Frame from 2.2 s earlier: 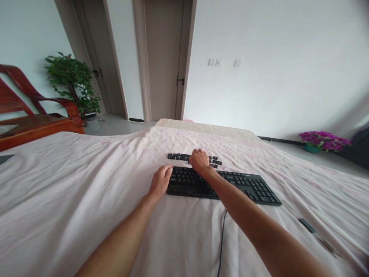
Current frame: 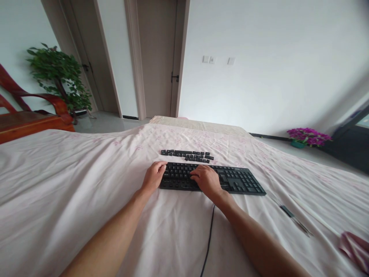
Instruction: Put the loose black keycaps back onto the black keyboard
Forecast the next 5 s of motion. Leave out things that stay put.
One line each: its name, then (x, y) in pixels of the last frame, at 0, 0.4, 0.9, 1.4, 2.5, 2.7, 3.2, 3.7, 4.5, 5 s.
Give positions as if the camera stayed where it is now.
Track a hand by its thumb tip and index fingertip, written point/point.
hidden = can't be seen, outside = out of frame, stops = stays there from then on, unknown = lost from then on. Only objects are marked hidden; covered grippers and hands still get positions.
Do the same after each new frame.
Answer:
black keycap: (187, 158) (187, 158) (187, 158) (187, 158) (186, 158) (186, 158) (186, 158) (178, 163) (175, 167) (183, 169)
right hand: (193, 175)/(191, 175) (192, 176)/(190, 177) (194, 180)/(191, 182) (195, 162)/(189, 162) (187, 157)/(188, 157) (186, 157)/(188, 157) (188, 158)/(187, 157) (179, 164)/(179, 162) (177, 167)/(177, 171) (186, 169)/(184, 170)

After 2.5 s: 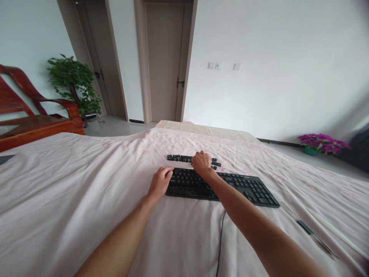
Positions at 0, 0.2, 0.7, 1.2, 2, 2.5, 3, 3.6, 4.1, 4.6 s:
black keycap: (193, 164) (193, 164) (192, 164) (185, 170) (182, 174) (191, 177) (202, 184) (202, 185) hidden hidden
right hand: (193, 163)/(194, 163) (193, 163)/(194, 163) (194, 164)/(193, 163) (186, 171)/(186, 169) (184, 175)/(185, 178) (194, 177)/(192, 177) (205, 183)/(203, 182) (204, 185)/(204, 190) (207, 192)/(203, 192) (202, 165)/(200, 166)

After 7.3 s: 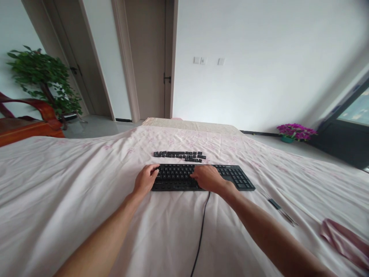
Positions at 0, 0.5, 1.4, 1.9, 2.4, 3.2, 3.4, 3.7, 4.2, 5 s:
black keycap: (187, 159) (187, 159) (171, 166) (169, 173) (171, 174) (199, 174) (198, 177) (196, 177) hidden hidden
left hand: (157, 170)/(159, 166) (157, 170)/(159, 165) (165, 171)/(166, 163) (168, 172)/(169, 170) (169, 176)/(173, 169) (159, 169)/(160, 161) (160, 170)/(161, 164) stops
right hand: (197, 176)/(192, 177) (188, 154)/(190, 158) (172, 166)/(173, 167) (168, 172)/(169, 174) (172, 175)/(174, 177) (202, 174)/(199, 171) (200, 176)/(198, 174) (198, 176)/(196, 174) (198, 178)/(198, 182) (198, 163)/(195, 163)

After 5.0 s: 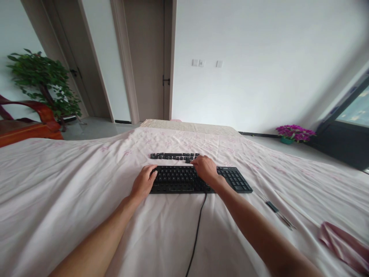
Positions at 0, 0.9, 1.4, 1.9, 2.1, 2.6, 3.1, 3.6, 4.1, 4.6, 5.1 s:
black keycap: (187, 162) (186, 162) (187, 160) (196, 177) (196, 179) (196, 180) hidden hidden hidden hidden hidden
black keycap: (190, 162) (190, 162) (190, 162) (190, 162) (190, 162) (190, 162) (190, 162) (190, 162) (190, 161) (190, 159) (200, 178)
right hand: (195, 164)/(191, 165) (188, 159)/(187, 160) (189, 161)/(187, 160) (198, 177)/(196, 176) (197, 178)/(195, 177) (196, 179)/(195, 180) (201, 185)/(194, 183) (197, 161)/(194, 162) (191, 160)/(191, 161) (191, 159)/(191, 158) (201, 177)/(199, 176)

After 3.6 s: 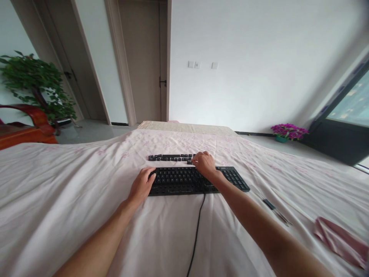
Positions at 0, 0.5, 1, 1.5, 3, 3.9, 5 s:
black keycap: (189, 162) (188, 162) (188, 159) (199, 179) hidden hidden hidden
black keycap: (192, 163) (192, 163) (192, 163) (192, 163) (192, 163) (192, 161) (203, 179)
right hand: (195, 162)/(192, 162) (189, 160)/(189, 162) (189, 159)/(189, 159) (199, 177)/(197, 176) (200, 163)/(196, 164) (192, 160)/(192, 162) (203, 180)/(201, 179)

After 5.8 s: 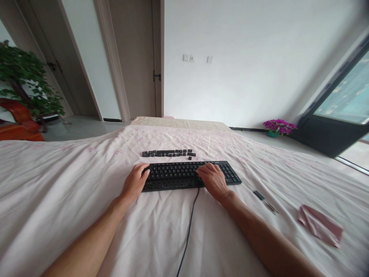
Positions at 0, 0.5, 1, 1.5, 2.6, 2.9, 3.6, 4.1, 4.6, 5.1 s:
black keycap: (190, 158) (190, 158) (190, 158) (190, 158) (190, 158) (190, 158) (203, 172) (202, 174) hidden hidden
right hand: (198, 175)/(195, 173) (197, 175)/(195, 174) (200, 177)/(197, 175) (205, 179)/(195, 174) (191, 158)/(191, 156) (192, 158)/(191, 156) (205, 172)/(203, 172) (201, 174)/(202, 176) (206, 177)/(200, 175) (211, 178)/(199, 173)

